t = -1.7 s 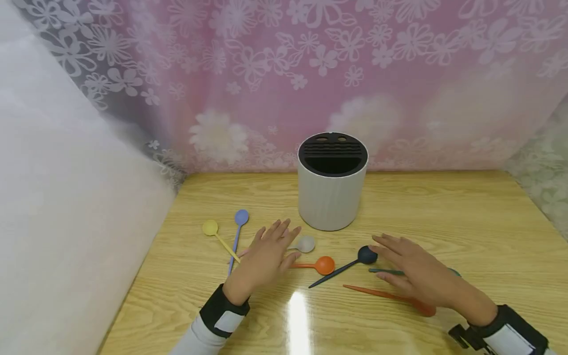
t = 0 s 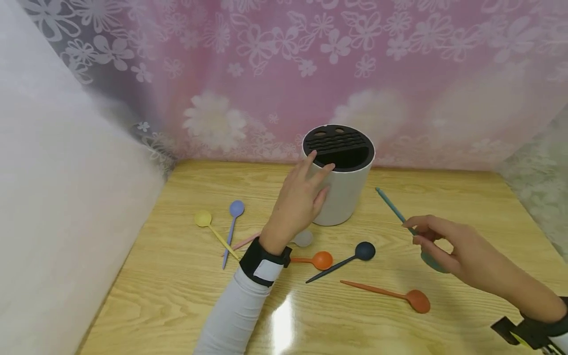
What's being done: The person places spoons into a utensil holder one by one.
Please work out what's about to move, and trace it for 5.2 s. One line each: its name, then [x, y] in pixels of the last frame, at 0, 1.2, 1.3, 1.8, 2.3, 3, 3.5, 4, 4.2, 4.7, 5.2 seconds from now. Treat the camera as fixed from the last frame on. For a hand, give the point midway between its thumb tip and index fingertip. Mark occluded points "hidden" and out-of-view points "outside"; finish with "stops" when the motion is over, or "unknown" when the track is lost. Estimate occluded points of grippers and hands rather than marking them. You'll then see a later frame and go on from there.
teal spoon: [412, 231] [391, 119] [383, 117] [338, 133] [321, 148] [321, 154] [324, 157] [357, 164] stops
right hand: [413, 236] [388, 126] [380, 122] [341, 136] [332, 162] [330, 169] [334, 168] [346, 169] [360, 180] [389, 279] [394, 308]

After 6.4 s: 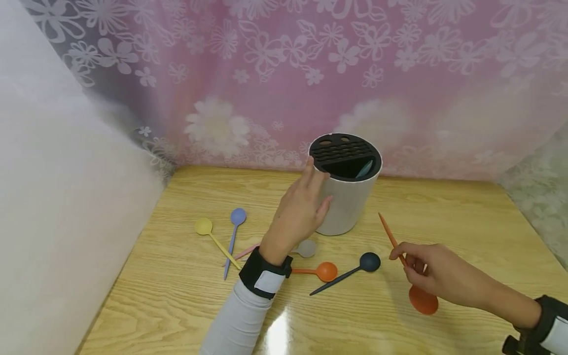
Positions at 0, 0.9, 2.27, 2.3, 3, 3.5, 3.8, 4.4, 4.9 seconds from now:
rust-red spoon: [406, 266] [397, 179] [341, 121] [341, 122] [331, 153] [331, 161] stops
right hand: [399, 262] [398, 196] [340, 121] [340, 122] [335, 160] [334, 173] [338, 174] [354, 224] [349, 286]

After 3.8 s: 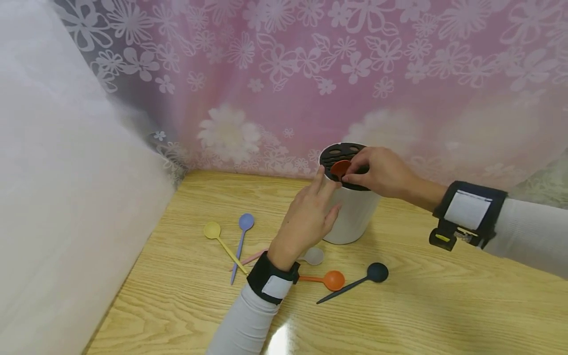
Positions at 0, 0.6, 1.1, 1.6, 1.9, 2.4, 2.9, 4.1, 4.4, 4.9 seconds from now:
dark navy spoon: [356, 283] [356, 283] [356, 283] [346, 296] [340, 286] [348, 266] [375, 286] [423, 191] [427, 158] [424, 127]
right hand: [348, 180] [366, 229] [359, 291] [350, 296] [348, 294] [351, 275] [347, 270] [385, 207] [399, 186] [413, 145]

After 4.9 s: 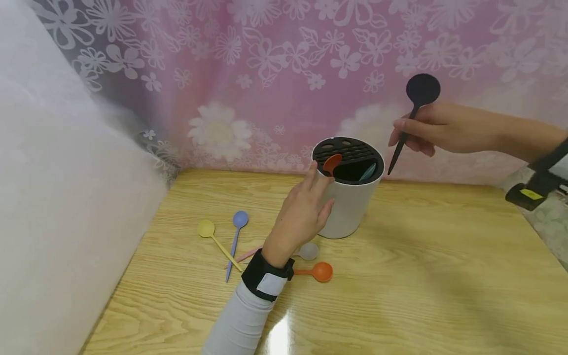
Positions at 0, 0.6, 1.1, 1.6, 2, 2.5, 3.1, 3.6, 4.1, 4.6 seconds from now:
dark navy spoon: [411, 120] [374, 126] [370, 152] [346, 168] stops
bright orange spoon: [304, 272] [304, 272] [304, 272] [304, 272] [304, 272] [304, 272] [292, 277] [326, 267] [352, 265] [348, 200]
right hand: [402, 139] [376, 143] [373, 156] [381, 154] [352, 200] [306, 271] [294, 277] [336, 270] [348, 257] [359, 208]

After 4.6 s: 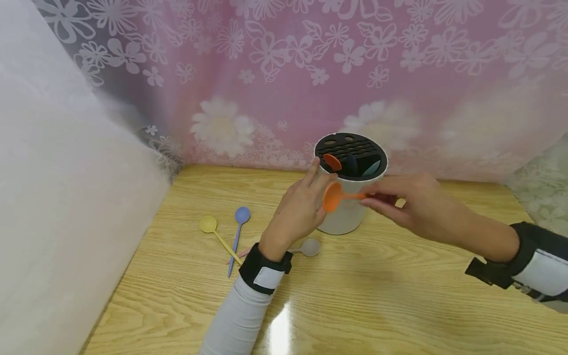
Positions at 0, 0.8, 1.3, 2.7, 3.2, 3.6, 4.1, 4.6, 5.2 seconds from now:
bright orange spoon: [352, 196] [392, 109] [384, 110] [355, 164] stops
right hand: [363, 204] [391, 120] [383, 123] [387, 159] [351, 205] [319, 248] [296, 248] [288, 247] [318, 249]

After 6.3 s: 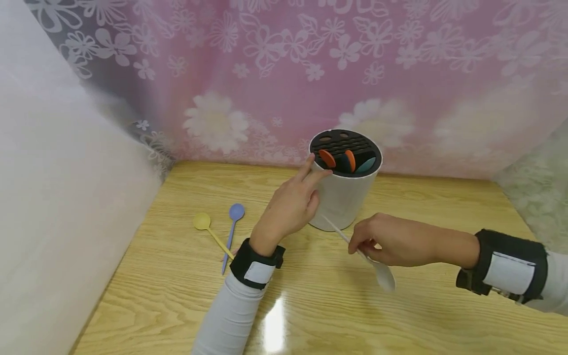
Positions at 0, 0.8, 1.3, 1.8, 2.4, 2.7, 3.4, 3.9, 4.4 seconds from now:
light gray spoon: [358, 248] [363, 196] [384, 154] [383, 111] [374, 130] [358, 165] stops
white utensil holder with black top: [342, 180] [342, 180] [342, 180] [342, 180] [342, 180] [342, 180] [343, 186] [346, 189] [352, 195]
right hand: [359, 255] [364, 206] [381, 157] [381, 122] [375, 139] [377, 151] [366, 143] [378, 155] [387, 170]

